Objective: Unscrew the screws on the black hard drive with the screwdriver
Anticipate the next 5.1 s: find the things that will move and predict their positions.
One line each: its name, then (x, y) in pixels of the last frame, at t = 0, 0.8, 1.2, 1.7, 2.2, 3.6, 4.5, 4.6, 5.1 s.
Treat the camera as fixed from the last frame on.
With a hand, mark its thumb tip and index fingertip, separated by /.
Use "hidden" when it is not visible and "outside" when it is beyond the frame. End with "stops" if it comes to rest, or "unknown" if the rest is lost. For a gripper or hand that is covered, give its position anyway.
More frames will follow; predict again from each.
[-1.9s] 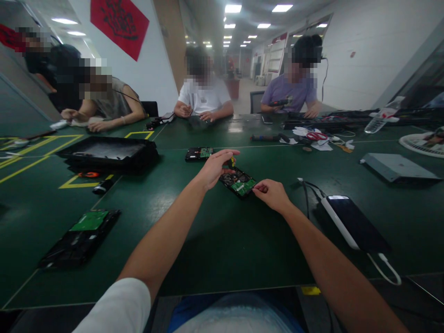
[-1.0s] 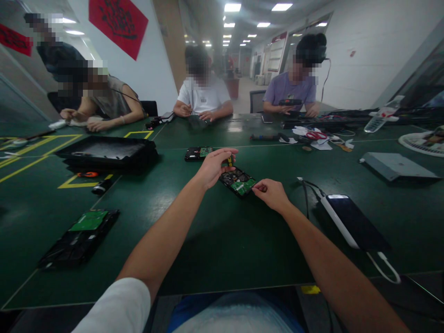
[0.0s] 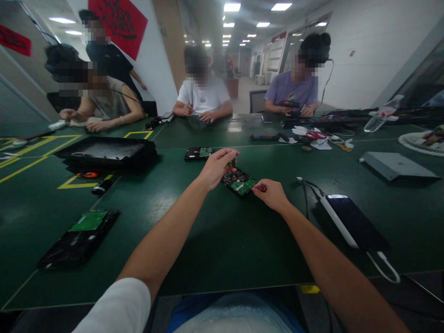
right hand: (255, 189)/(255, 190) (260, 185)/(255, 182) (258, 184)/(257, 181) (258, 185)/(256, 181) (258, 184)/(256, 182) (263, 173)/(263, 172) (253, 181)/(254, 180) stops

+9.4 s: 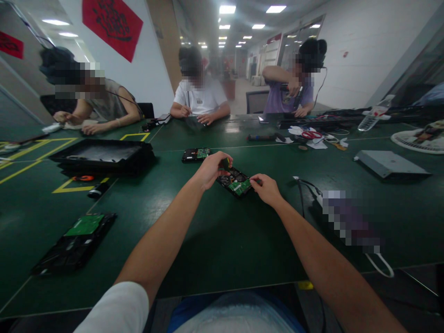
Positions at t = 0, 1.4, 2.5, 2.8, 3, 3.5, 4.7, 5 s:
left hand: (228, 155)/(232, 160) (225, 153)/(230, 157) (225, 153)/(229, 157) (226, 150)/(230, 151) (225, 151)/(229, 151) (230, 158)/(231, 151) stops

